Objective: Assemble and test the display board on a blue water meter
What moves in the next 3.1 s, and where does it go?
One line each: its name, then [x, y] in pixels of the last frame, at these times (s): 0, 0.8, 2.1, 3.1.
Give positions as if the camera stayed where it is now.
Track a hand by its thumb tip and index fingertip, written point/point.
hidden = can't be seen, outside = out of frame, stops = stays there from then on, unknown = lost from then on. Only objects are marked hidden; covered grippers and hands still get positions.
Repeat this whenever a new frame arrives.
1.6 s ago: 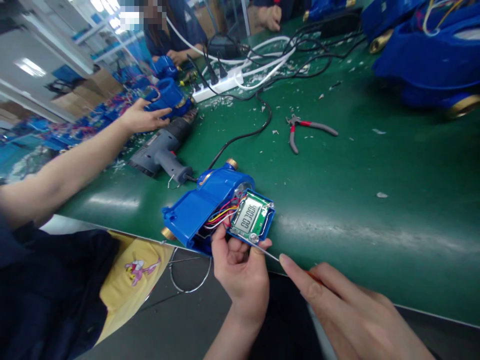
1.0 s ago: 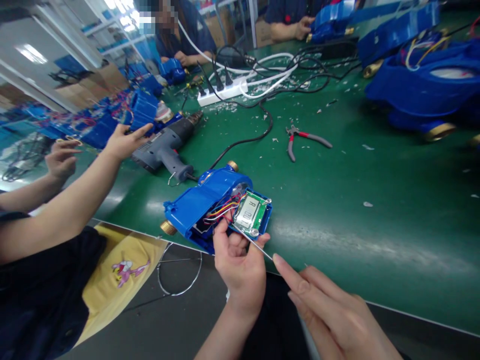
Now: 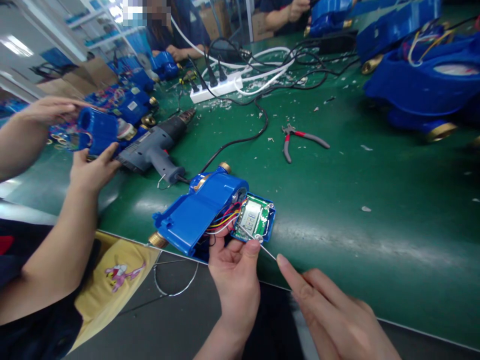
orange-handled screwdriver: [294, 274] [351, 214] [339, 208] [339, 208]
right hand: [318, 303]/[280, 260] [354, 231]/[344, 206] [321, 228]/[317, 235] [299, 256]/[300, 269]

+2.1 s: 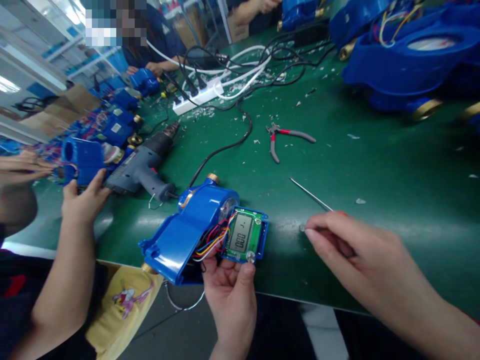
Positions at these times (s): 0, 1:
right hand: [313, 232]/[311, 239] [298, 262]/[301, 275]

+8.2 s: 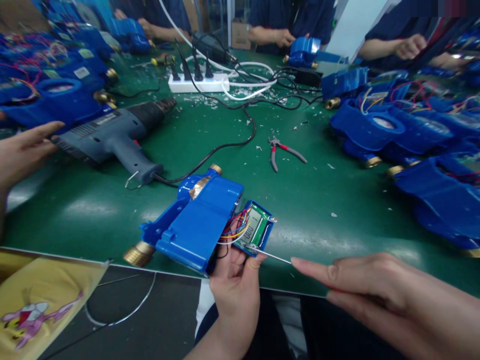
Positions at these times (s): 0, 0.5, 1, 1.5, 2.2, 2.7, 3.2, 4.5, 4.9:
orange-handled screwdriver: [315, 271] [312, 278] [309, 287] [306, 288] [310, 287] [309, 286] hidden [299, 287] [300, 286]
left hand: [259, 249]/[235, 224] [259, 249]/[236, 227] [257, 248]/[232, 228] [256, 251]/[232, 231] [273, 243]/[240, 223] [270, 245]/[242, 230] [266, 243]/[234, 229] stops
right hand: [336, 275]/[299, 261] [343, 298]/[294, 270] [332, 305]/[290, 274] [321, 303]/[289, 277] [336, 310]/[290, 275] [334, 302]/[291, 271] unknown

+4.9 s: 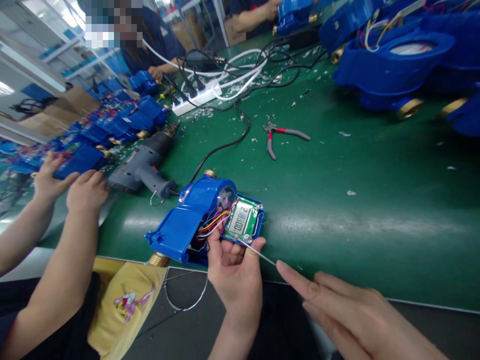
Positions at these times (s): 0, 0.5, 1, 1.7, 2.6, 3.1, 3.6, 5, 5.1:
orange-handled screwdriver: [297, 278] [294, 279] [290, 280] [290, 268] [285, 278] [282, 279] [287, 280] [290, 266] [291, 266]
right hand: [328, 292]/[278, 263] [328, 307]/[278, 265] [316, 298]/[277, 265] [337, 291]/[280, 261] [312, 295]/[274, 262] [306, 297]/[274, 264] [306, 297]/[274, 264] [328, 285]/[282, 260] [325, 285]/[281, 261]

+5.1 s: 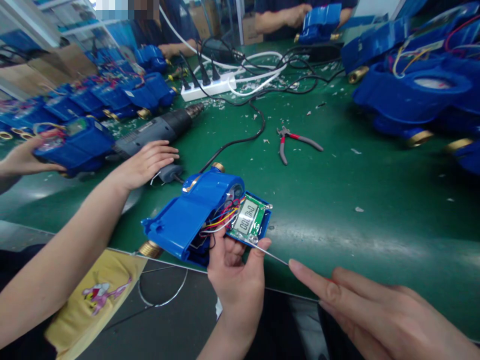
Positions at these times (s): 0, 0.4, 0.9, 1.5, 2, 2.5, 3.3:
green LCD display board in blue tray: [250, 220] [253, 221] [250, 215] [251, 210] [241, 225] [252, 229] [253, 227]
orange-handled screwdriver: [311, 278] [337, 231] [335, 201] stops
left hand: [264, 237]/[228, 222] [266, 239]/[229, 221] [262, 243]/[233, 225] [249, 241]/[228, 227] [261, 240]/[232, 219] [265, 245]/[227, 218] [269, 249]/[231, 220]
right hand: [337, 301]/[292, 270] [336, 244]/[323, 220] [249, 238]/[256, 242] [243, 254]/[249, 253] [237, 239]/[247, 244] [257, 202]/[256, 212] [292, 176]/[286, 179]

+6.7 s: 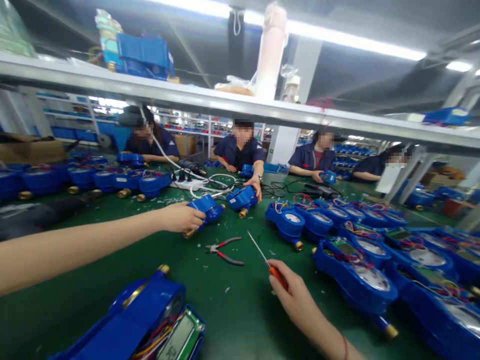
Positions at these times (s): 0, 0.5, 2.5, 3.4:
green LCD display board in blue tray: [181, 338] [185, 348] stops
orange-handled screwdriver: [272, 270] outside hidden outside
left hand: [199, 273]/[183, 259] outside/[146, 342] outside/[151, 350] outside/[154, 350]
right hand: [272, 276]/[265, 266] outside unknown

